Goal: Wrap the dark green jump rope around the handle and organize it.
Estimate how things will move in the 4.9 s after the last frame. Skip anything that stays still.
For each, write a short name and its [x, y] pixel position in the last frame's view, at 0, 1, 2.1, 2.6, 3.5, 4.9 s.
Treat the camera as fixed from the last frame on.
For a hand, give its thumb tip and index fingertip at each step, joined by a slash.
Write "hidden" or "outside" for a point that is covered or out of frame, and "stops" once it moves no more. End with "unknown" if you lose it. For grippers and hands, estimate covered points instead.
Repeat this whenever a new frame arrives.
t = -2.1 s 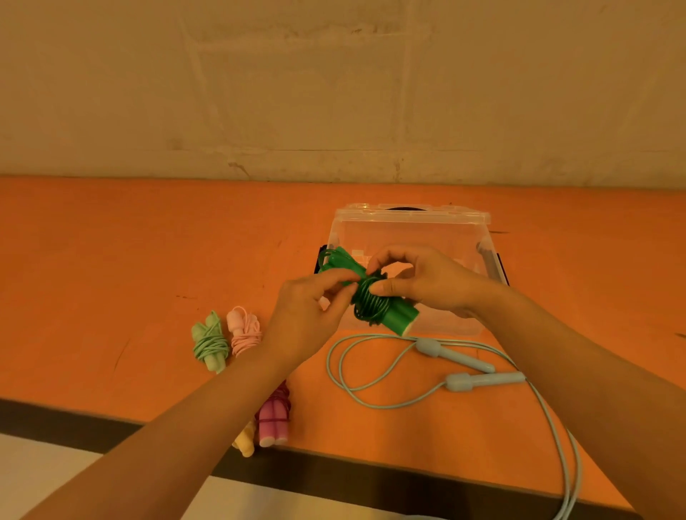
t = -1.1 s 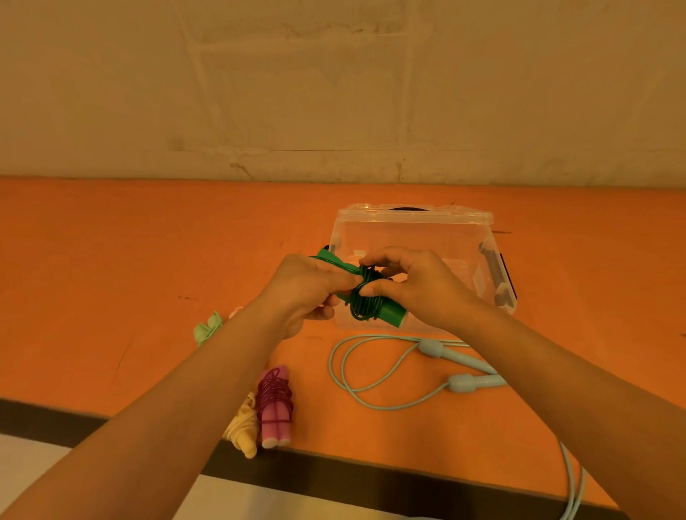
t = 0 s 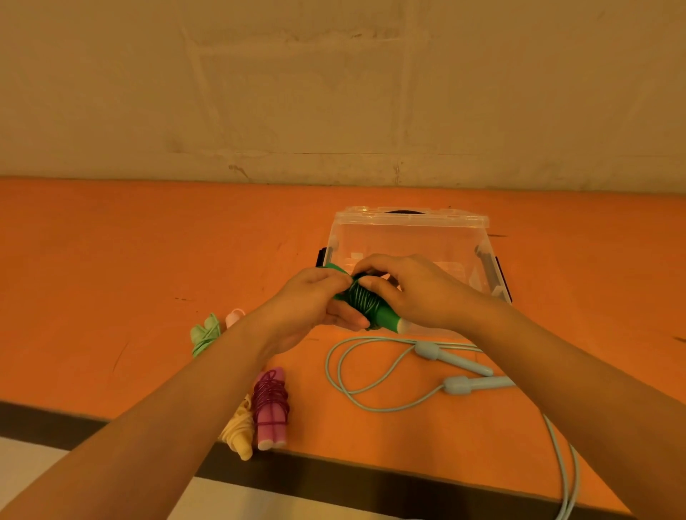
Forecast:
dark green jump rope: [363, 298] [366, 295] [370, 302] [366, 323] [381, 343] [378, 313]
left hand: [350, 279]/[364, 292] [363, 280]/[361, 275] [363, 284]/[374, 288] [363, 306]/[368, 302] [364, 330]/[362, 329] [367, 296]/[351, 296]
right hand: [361, 279]/[347, 274] [373, 279]/[373, 276] [380, 289]/[383, 279] [377, 309]/[371, 299] [387, 324]/[377, 319] [363, 337]/[368, 292]

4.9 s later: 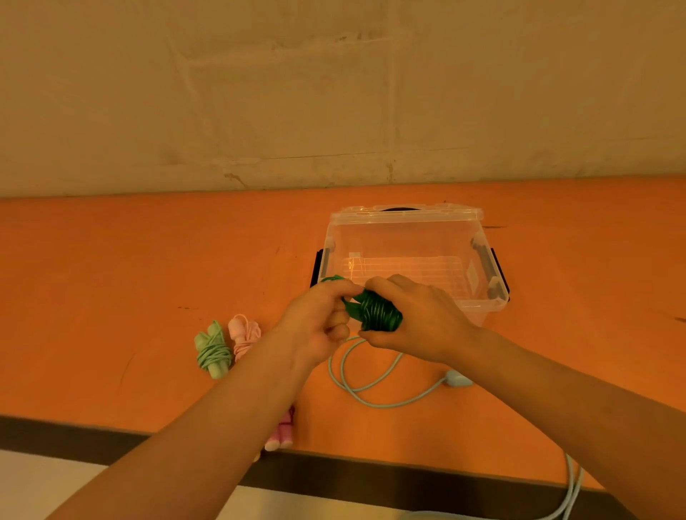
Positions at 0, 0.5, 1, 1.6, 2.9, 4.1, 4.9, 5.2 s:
dark green jump rope: [373, 310] [373, 320] [379, 326] [373, 338] [371, 351] [303, 367] [278, 334] [278, 328]
left hand: [361, 293]/[344, 294] [352, 307]/[343, 312] [363, 328]/[351, 321] [358, 327]/[357, 333] [348, 334]/[338, 346] [299, 430]/[284, 368] [286, 358]/[265, 316] [277, 349]/[271, 316]
right hand: [359, 334]/[363, 290] [367, 345]/[361, 297] [381, 332]/[372, 304] [356, 355]/[367, 321] [356, 377]/[364, 328] [288, 381]/[319, 360] [276, 347]/[281, 322] [275, 339]/[283, 315]

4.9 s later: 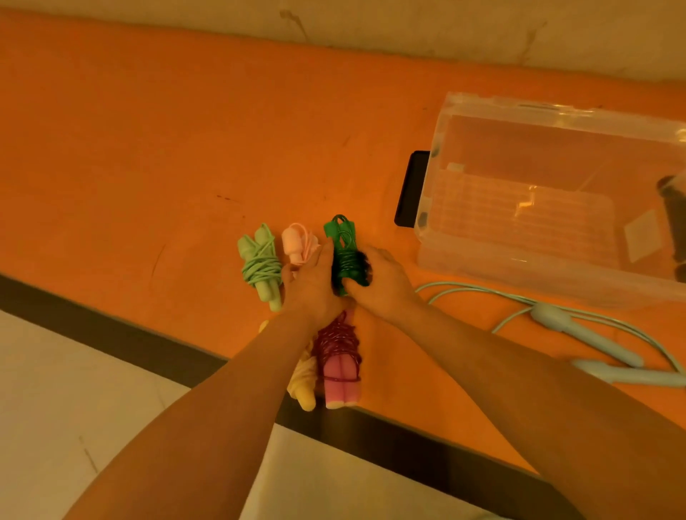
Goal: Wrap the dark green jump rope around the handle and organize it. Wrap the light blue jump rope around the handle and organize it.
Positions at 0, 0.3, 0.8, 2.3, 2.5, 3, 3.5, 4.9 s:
light blue jump rope: [600, 348] [600, 348] [600, 348] [539, 336] [520, 326] [526, 332] [518, 346] [507, 304]
left hand: [354, 294]/[332, 234] [343, 280]/[340, 236] [353, 291]/[339, 247] [563, 386]/[555, 343] [540, 363]/[534, 337] [530, 338]/[532, 311] [535, 363]/[526, 342] [442, 325]/[432, 316]
right hand: [345, 279]/[353, 246] [344, 267]/[355, 236] [360, 288]/[367, 255] [602, 393]/[603, 380] [567, 386]/[571, 365] [570, 363]/[580, 336] [568, 394]/[564, 349] [574, 365]/[562, 316]

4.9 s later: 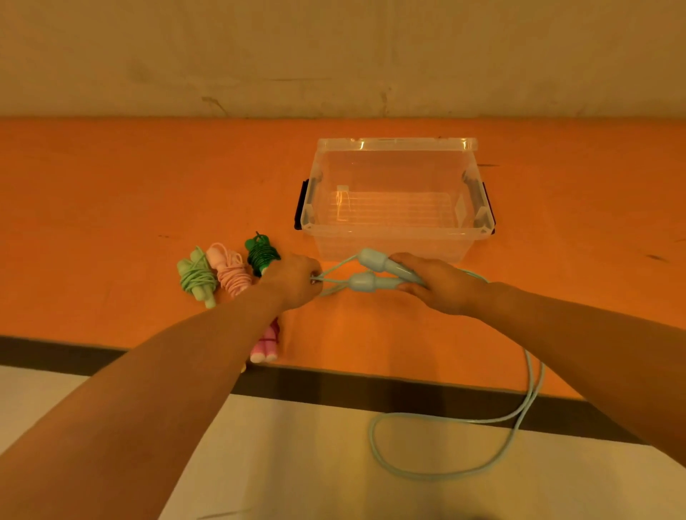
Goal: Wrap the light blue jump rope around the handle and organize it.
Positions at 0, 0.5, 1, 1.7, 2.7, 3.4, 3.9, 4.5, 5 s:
light blue jump rope: [386, 273] [383, 266] [382, 273] [366, 276] [363, 278] [366, 274] [344, 260] [347, 263] [343, 255]
left hand: [321, 281]/[316, 279] [307, 250]/[324, 248] [351, 269]/[368, 250] [330, 299]/[362, 245] [354, 294]/[350, 259] [344, 292]/[352, 261] [319, 281]/[318, 250] [329, 291]/[324, 264] [324, 274]/[316, 245]
right hand: [398, 284]/[388, 257] [397, 274]/[385, 254] [386, 279]/[373, 259] [376, 283]/[381, 237] [373, 291]/[379, 266] [366, 287]/[376, 256] [379, 258]/[387, 256] [389, 248]/[402, 250] [395, 257]/[396, 259]

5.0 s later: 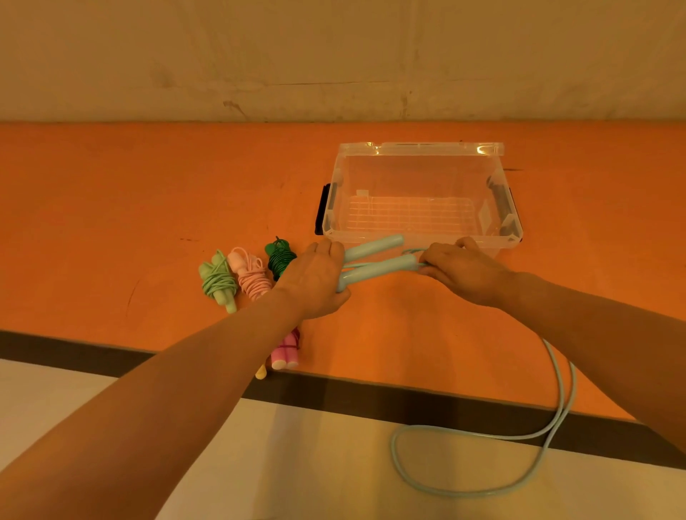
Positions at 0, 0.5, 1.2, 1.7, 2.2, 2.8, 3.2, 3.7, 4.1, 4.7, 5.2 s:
light blue jump rope: [367, 263] [348, 257] [377, 287] [357, 294] [358, 281] [390, 291] [391, 279] [331, 206] [318, 212] [386, 277] [374, 257]
left hand: [348, 282]/[340, 253] [329, 274]/[315, 245] [347, 296]/[353, 276] [328, 297]/[336, 274] [320, 287]/[329, 265] [379, 304]/[367, 272] [382, 290]/[368, 259] [328, 227]/[302, 226] [312, 228]/[284, 220] [374, 283]/[360, 256] [366, 268]/[354, 237]
right hand: [420, 265]/[421, 267] [410, 285]/[412, 277] [403, 253]/[404, 249] [406, 292]/[408, 274] [387, 259]/[401, 261] [397, 257]/[416, 263] [400, 260]/[409, 276] [396, 260]/[396, 273] [406, 256]/[396, 243] [405, 217]/[401, 212] [422, 232]/[410, 228]

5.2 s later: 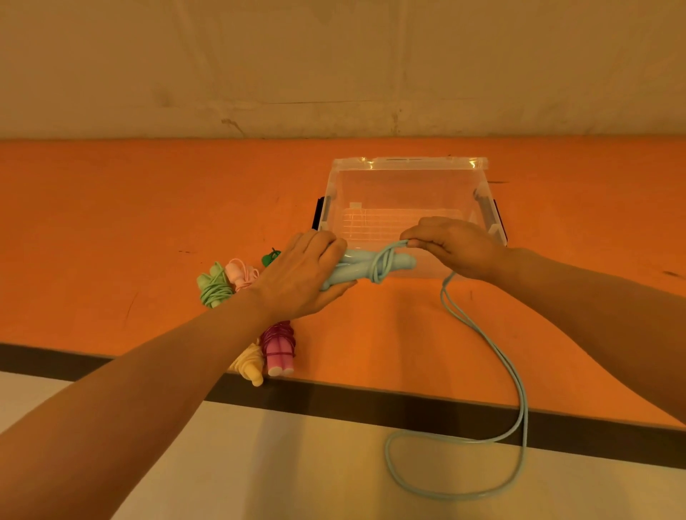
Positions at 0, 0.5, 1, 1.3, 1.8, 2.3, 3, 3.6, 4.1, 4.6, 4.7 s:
light blue jump rope: [364, 265] [336, 219] [327, 205] [328, 212] [368, 259] [369, 264] [337, 257] [342, 231] [326, 213] [347, 246] [352, 257]
left hand: [357, 275]/[345, 246] [330, 231]/[311, 208] [325, 220]/[294, 212] [326, 224]/[298, 214] [357, 269]/[333, 249] [358, 271]/[346, 241] [330, 269]/[317, 240] [341, 247]/[317, 241] [324, 229]/[295, 223] [324, 271]/[304, 251] [335, 277]/[315, 250]
right hand: [410, 241]/[399, 238] [418, 234]/[403, 220] [410, 248]/[397, 234] [390, 245]/[391, 237] [372, 226]/[373, 222] [382, 233]/[374, 236] [432, 248]/[378, 224] [427, 250]/[392, 234] [396, 279]/[374, 257] [408, 262]/[379, 245] [383, 254]/[373, 239]

